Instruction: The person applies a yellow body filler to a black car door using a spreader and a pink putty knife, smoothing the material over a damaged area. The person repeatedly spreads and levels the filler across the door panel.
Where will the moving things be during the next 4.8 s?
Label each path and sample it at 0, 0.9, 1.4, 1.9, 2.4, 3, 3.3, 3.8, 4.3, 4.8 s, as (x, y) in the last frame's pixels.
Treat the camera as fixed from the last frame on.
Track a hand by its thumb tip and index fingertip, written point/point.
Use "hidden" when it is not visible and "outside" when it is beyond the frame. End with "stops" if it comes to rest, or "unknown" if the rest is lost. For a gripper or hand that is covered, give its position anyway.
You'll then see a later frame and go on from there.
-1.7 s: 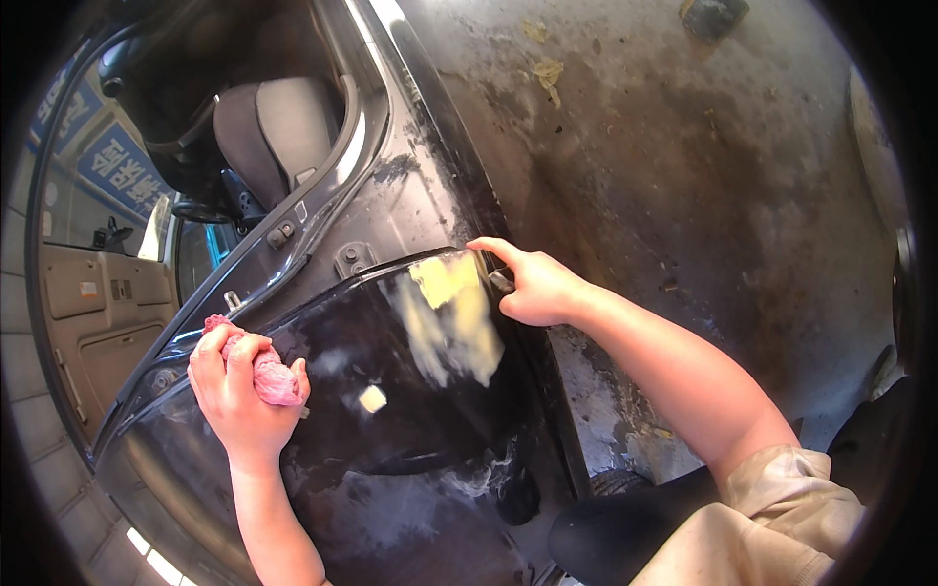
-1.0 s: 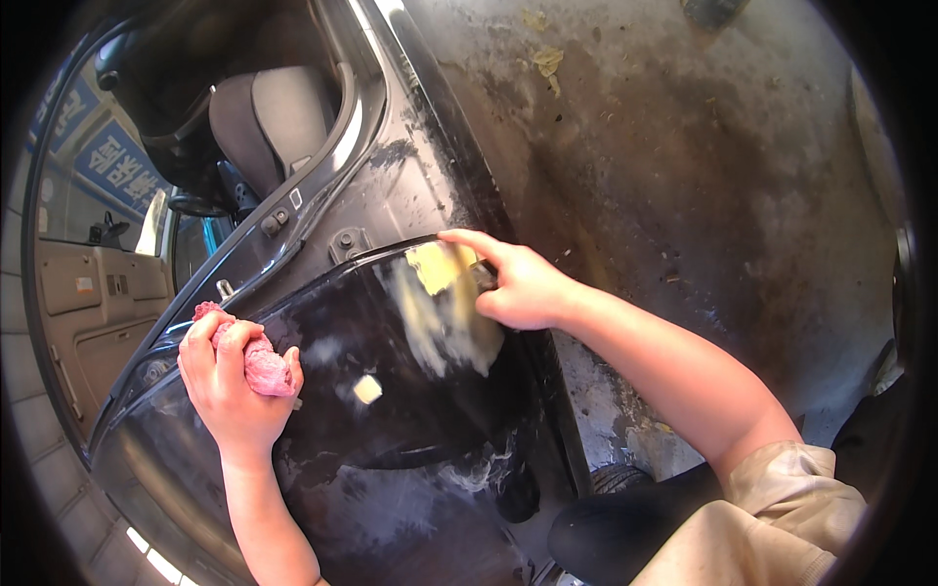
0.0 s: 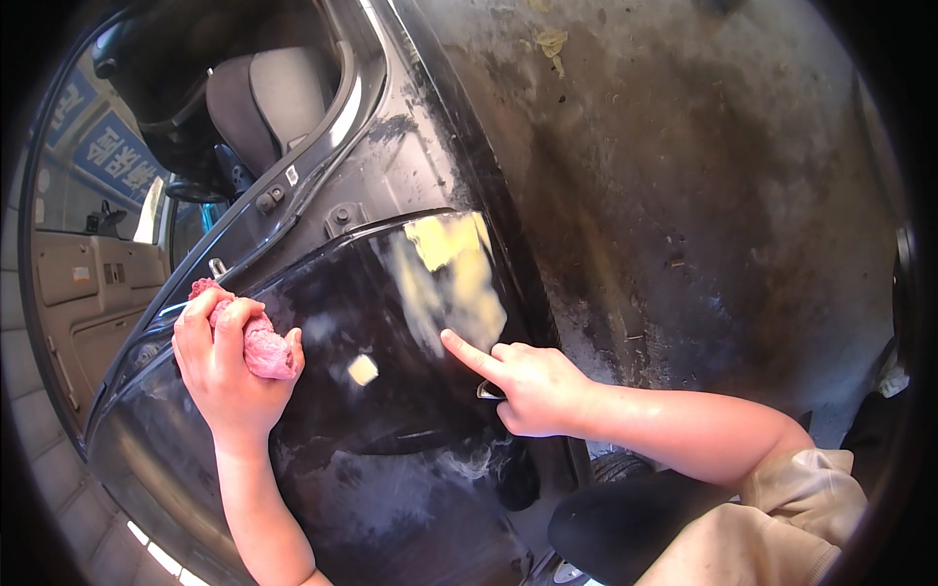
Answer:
pink rag: (256, 343) (260, 339) (350, 346) (502, 277) (548, 283) (497, 302) (500, 304) (371, 425) (350, 434) (348, 423)
dark sanding block wrapped in sandpaper: (490, 391) hidden hidden (593, 194) (610, 199) (582, 230) (588, 207) (448, 260) (440, 270) (398, 210)
left hand: (280, 334)/(251, 310) (285, 330)/(255, 308) (366, 350)/(348, 316) (487, 276)/(479, 246) (545, 285)/(536, 263) (487, 303)/(472, 269) (488, 305)/(480, 273) (377, 417)/(363, 403) (361, 425)/(344, 415) (357, 412)/(339, 401)
right hand: (510, 398)/(444, 331) (488, 379)/(413, 309) (470, 295)/(417, 213) (581, 207)/(562, 130) (601, 191)/(608, 126) (570, 211)/(573, 158) (574, 205)/(591, 135) (439, 266)/(416, 188) (419, 328)/(403, 247) (362, 276)/(368, 177)

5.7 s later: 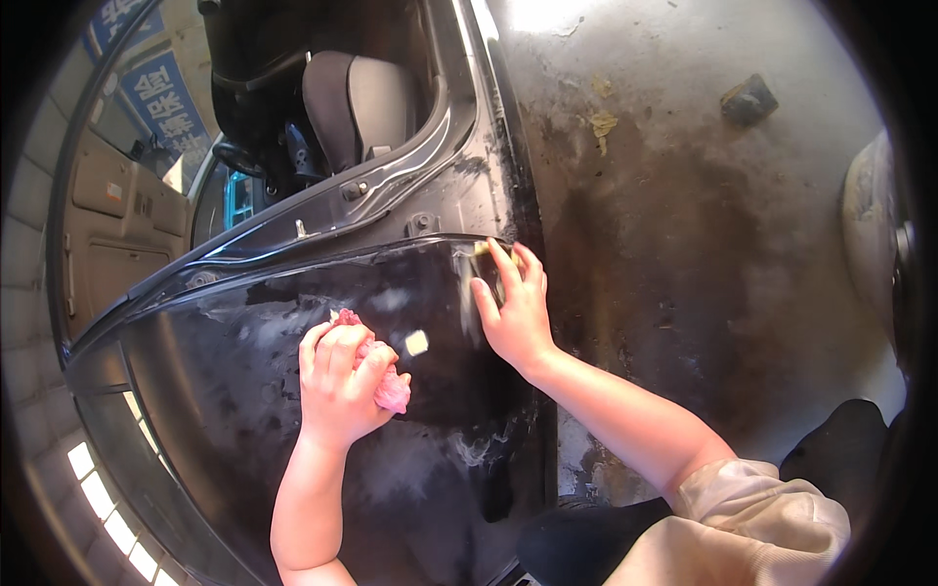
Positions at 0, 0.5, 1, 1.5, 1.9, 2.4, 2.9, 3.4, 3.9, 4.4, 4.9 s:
pink rag: (384, 381) (550, 268) (651, 383) (646, 478) (627, 564) (777, 554) hidden hidden hidden hidden hidden
dark sanding block wrapped in sandpaper: (494, 278) (622, 274) (672, 271) (703, 361) hidden hidden hidden hidden hidden hidden hidden
left hand: (394, 373)/(384, 358) (541, 272)/(534, 249) (649, 388)/(640, 375) (681, 419)/(678, 408) (644, 576)/(637, 560) (661, 540)/(737, 501) (658, 565)/(662, 546) outside outside outside unknown
right hand: (473, 285)/(491, 242) (605, 254)/(626, 248) (681, 244)/(664, 249) (721, 357)/(705, 358) unknown

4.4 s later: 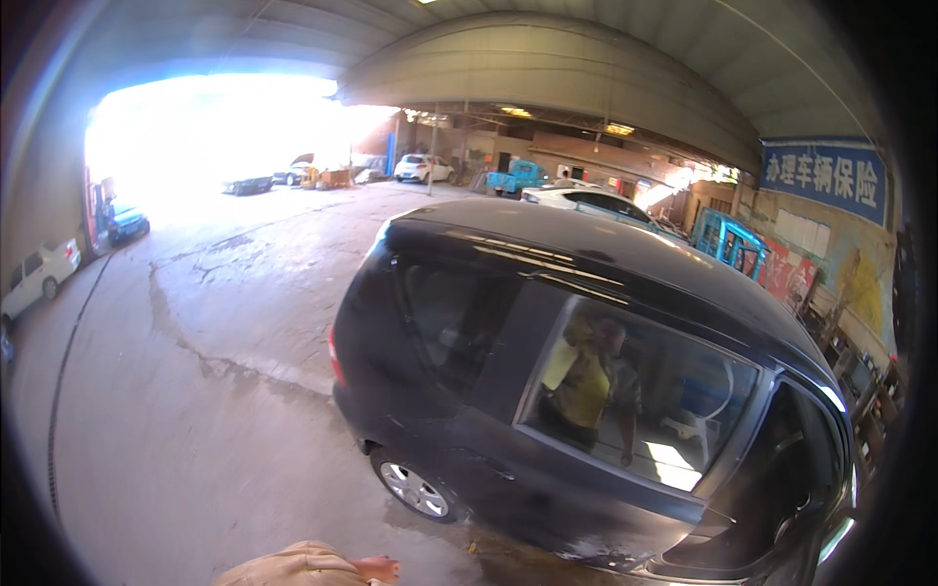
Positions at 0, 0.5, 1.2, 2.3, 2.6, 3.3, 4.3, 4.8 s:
left hand: (388, 581)/(395, 569) outside outside outside outside unknown
right hand: (551, 584)/(542, 583) (460, 585)/(455, 585) outside outside outside unknown

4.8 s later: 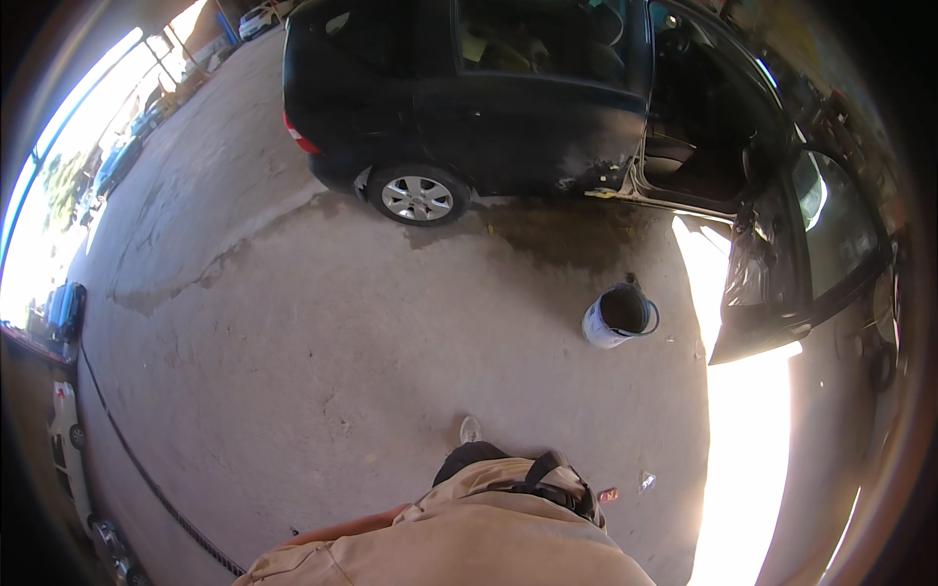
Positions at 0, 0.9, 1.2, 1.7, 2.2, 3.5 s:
left hand: (434, 524)/(434, 515) (390, 483)/(410, 496) (401, 452)/(418, 463) (432, 456)/(425, 463) (456, 433)/(454, 421) (512, 454)/(506, 446)
right hand: (596, 505)/(592, 504) (598, 524)/(592, 525) (601, 532)/(595, 533) (595, 531)/(594, 535) (592, 547)/(598, 543) (608, 519)/(605, 519)

